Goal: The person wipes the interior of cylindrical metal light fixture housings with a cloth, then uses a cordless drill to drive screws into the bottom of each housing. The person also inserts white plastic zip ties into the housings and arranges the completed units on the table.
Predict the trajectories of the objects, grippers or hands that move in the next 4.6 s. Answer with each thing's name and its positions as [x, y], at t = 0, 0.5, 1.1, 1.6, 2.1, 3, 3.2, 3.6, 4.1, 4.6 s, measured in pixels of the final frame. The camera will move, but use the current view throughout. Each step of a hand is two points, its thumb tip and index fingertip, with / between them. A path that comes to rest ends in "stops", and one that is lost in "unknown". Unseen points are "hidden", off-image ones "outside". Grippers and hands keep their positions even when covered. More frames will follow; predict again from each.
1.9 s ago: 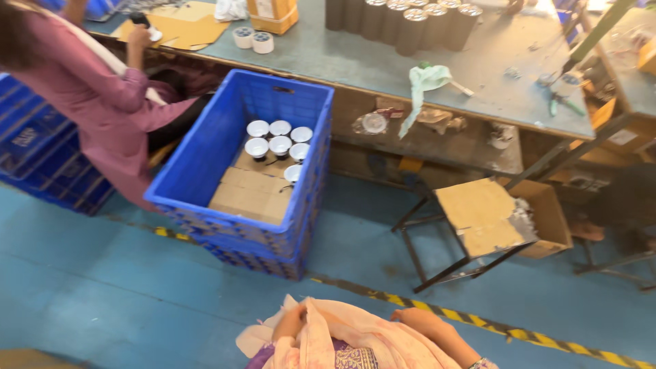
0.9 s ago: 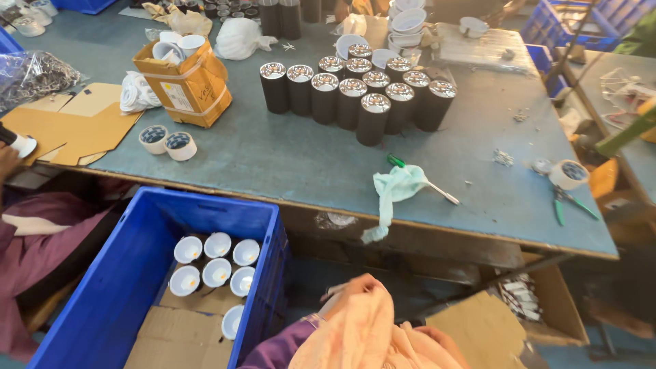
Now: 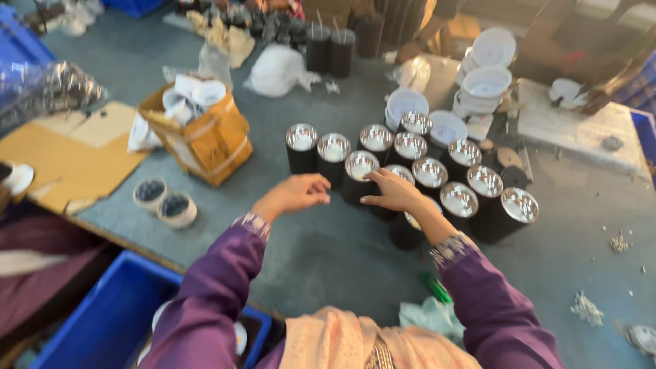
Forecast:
black cylindrical light housing: [301, 151] [305, 154] [292, 191] [285, 194] [278, 200] stops
black cylindrical light housing: [332, 159] [330, 158] [325, 194] [320, 197] [315, 205] stops
black cylindrical light housing: [360, 177] [360, 177] [360, 177] [360, 177] [360, 177] [353, 202] [353, 206] [353, 213] [352, 225] [356, 199]
black cylindrical light housing: [391, 190] [391, 190] [391, 190] [391, 190] [391, 190] [387, 217] [388, 222] [387, 228] [383, 241] [385, 220]
left hand: [330, 203]/[330, 188] [308, 163]/[317, 124] [301, 218]/[288, 198] [298, 182]/[272, 165] [291, 199]/[265, 162] [360, 219]/[376, 204] [364, 236]/[379, 225] [363, 258]/[378, 241] [364, 213]/[362, 197] [360, 218]/[360, 208]
right hand: [358, 201]/[362, 174] [314, 169]/[312, 124] [305, 224]/[305, 206] [304, 195]/[333, 179] [326, 214]/[345, 192] [373, 242]/[371, 218] [372, 252]/[371, 233] [364, 259]/[369, 245] [369, 219]/[378, 204] [373, 227]/[384, 219]

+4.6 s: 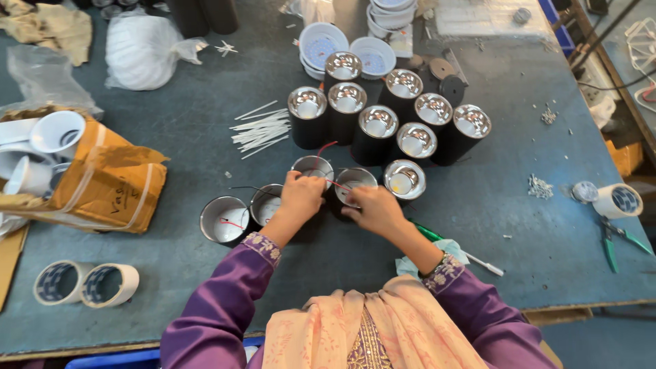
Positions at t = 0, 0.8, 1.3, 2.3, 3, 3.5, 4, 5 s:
black cylindrical light housing: [402, 182] [412, 235] [357, 256] [238, 271] stops
black cylindrical light housing: [412, 147] [412, 147] [412, 147] [411, 160] [391, 230] [327, 266] [307, 277] [309, 268]
black cylindrical light housing: [374, 134] [374, 134] [374, 134] [374, 134] [374, 134] [374, 134] [372, 136] [370, 252]
light green cloth: [436, 257] [436, 257] [444, 260] [470, 252] stops
left hand: [326, 198]/[322, 188] [385, 250]/[377, 234] [374, 276]/[351, 227] [329, 258]/[313, 235] [409, 268]/[395, 223] [348, 283]/[340, 255] [329, 295]/[327, 283] [392, 272]/[397, 234]
right hand: [346, 207]/[354, 194] [438, 249]/[458, 224] [427, 273]/[431, 250] [403, 172]/[412, 145] [423, 225]/[403, 225] [375, 232]/[370, 236] [363, 148]/[371, 96] [418, 212]/[409, 207]

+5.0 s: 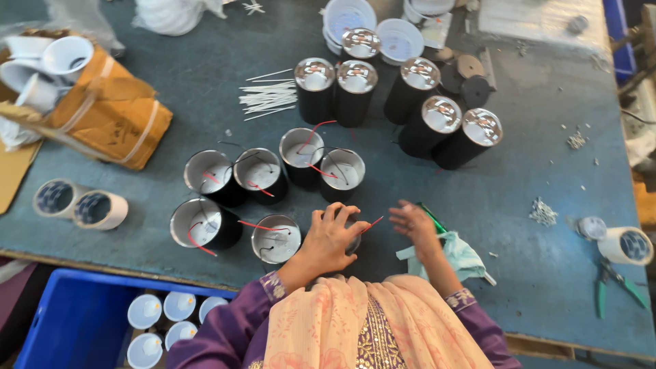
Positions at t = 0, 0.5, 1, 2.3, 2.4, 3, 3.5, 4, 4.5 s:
bundle of white zip ties: [269, 96] [269, 96] [277, 90] [268, 100] [262, 93] [354, 159] [377, 222] [371, 227] [327, 218]
left hand: [357, 258]/[369, 222] [282, 114]/[274, 82] [288, 112]/[276, 56] [278, 93]/[276, 94] [279, 78]/[279, 82] [379, 167]/[377, 165] [384, 243]/[380, 241] [353, 248]/[361, 251] [287, 254]/[285, 241]
right hand: [404, 208]/[397, 202] [375, 226]/[381, 212] [366, 245]/[376, 222] [371, 247]/[377, 227] [370, 246]/[376, 227] [398, 185]/[371, 174] [386, 233]/[351, 217] [369, 217]/[361, 223] [327, 209]/[319, 217]

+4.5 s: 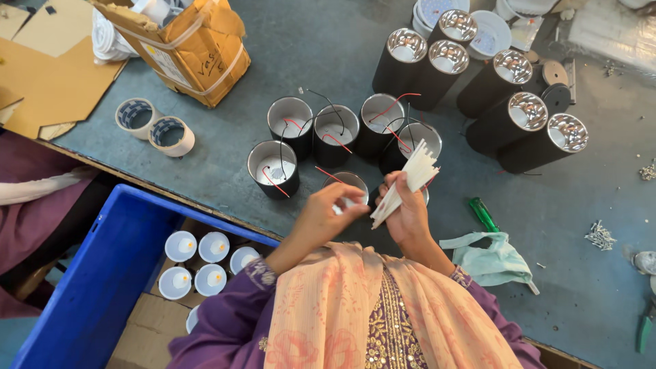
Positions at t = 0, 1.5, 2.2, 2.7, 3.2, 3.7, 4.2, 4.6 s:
bundle of white zip ties: [406, 182] [455, 177] [454, 180] [453, 181] [441, 183] [417, 183] [368, 190] [367, 187]
left hand: [362, 208]/[360, 196] [379, 191]/[380, 188] [379, 191]/[381, 188] [379, 192]/[381, 188] [377, 193]/[375, 179] [365, 192]/[361, 191] [350, 189]/[354, 175] [359, 192]/[370, 177]
right hand: [406, 175]/[393, 182] [434, 169]/[433, 168] [432, 172]/[431, 170] [430, 174]/[429, 174] [414, 179]/[414, 176] [396, 181]/[398, 176] [366, 192]/[364, 185] [363, 193]/[360, 184]

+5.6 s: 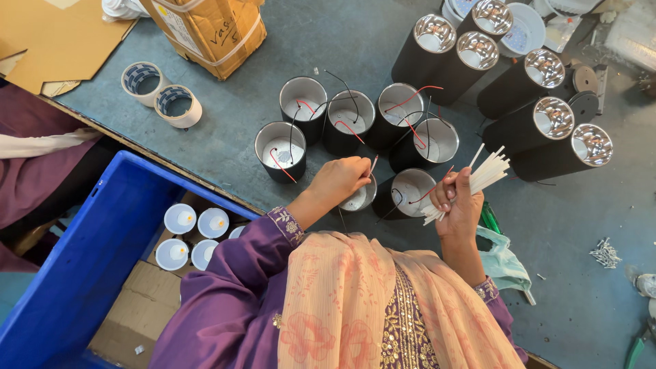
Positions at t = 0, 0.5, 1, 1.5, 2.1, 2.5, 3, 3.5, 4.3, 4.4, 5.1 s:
bundle of white zip ties: [468, 183] [467, 186] [468, 189] [468, 189] [465, 189] [435, 187] [428, 188] [460, 185] [451, 192] stops
left hand: [371, 181]/[362, 175] [370, 183]/[363, 178] [371, 184]/[366, 172] [363, 185]/[363, 184] [356, 182]/[356, 181] [402, 213]/[396, 204] [392, 204]/[387, 196] [340, 231]/[347, 225] [379, 196]/[381, 194] stops
right hand: [471, 171]/[451, 184] [469, 172]/[451, 187] [469, 175]/[451, 190] [470, 177]/[452, 191] [465, 176]/[448, 190] [441, 175]/[419, 185] [418, 181]/[403, 184] [437, 177]/[434, 174] [425, 183]/[422, 183] stops

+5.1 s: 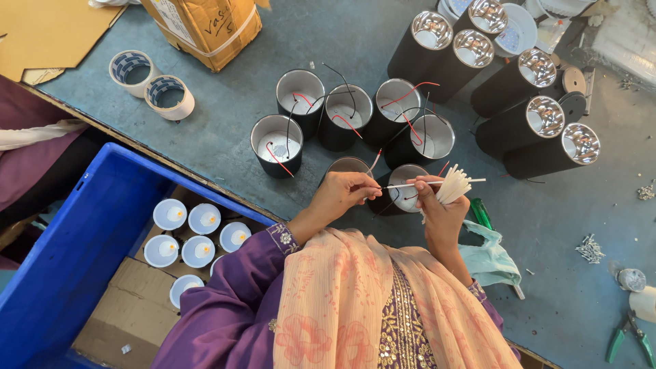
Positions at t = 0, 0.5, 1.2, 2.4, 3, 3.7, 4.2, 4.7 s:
bundle of white zip ties: [449, 189] [426, 192] [379, 183] [376, 164] [354, 177] [327, 181] [326, 191] [323, 194]
left hand: [378, 192]/[379, 190] [377, 191]/[380, 187] [351, 186]/[353, 173] [347, 186]/[336, 179] [332, 180]/[337, 166] [308, 173]/[312, 161] [312, 175]/[313, 163] [315, 175]/[316, 162]
right hand: [419, 180]/[418, 180] [400, 187]/[403, 186] [373, 180]/[372, 174] [354, 171]/[354, 162] [348, 179]/[350, 170] [339, 181]/[332, 174] [337, 190]/[333, 166] [339, 195]/[327, 163]

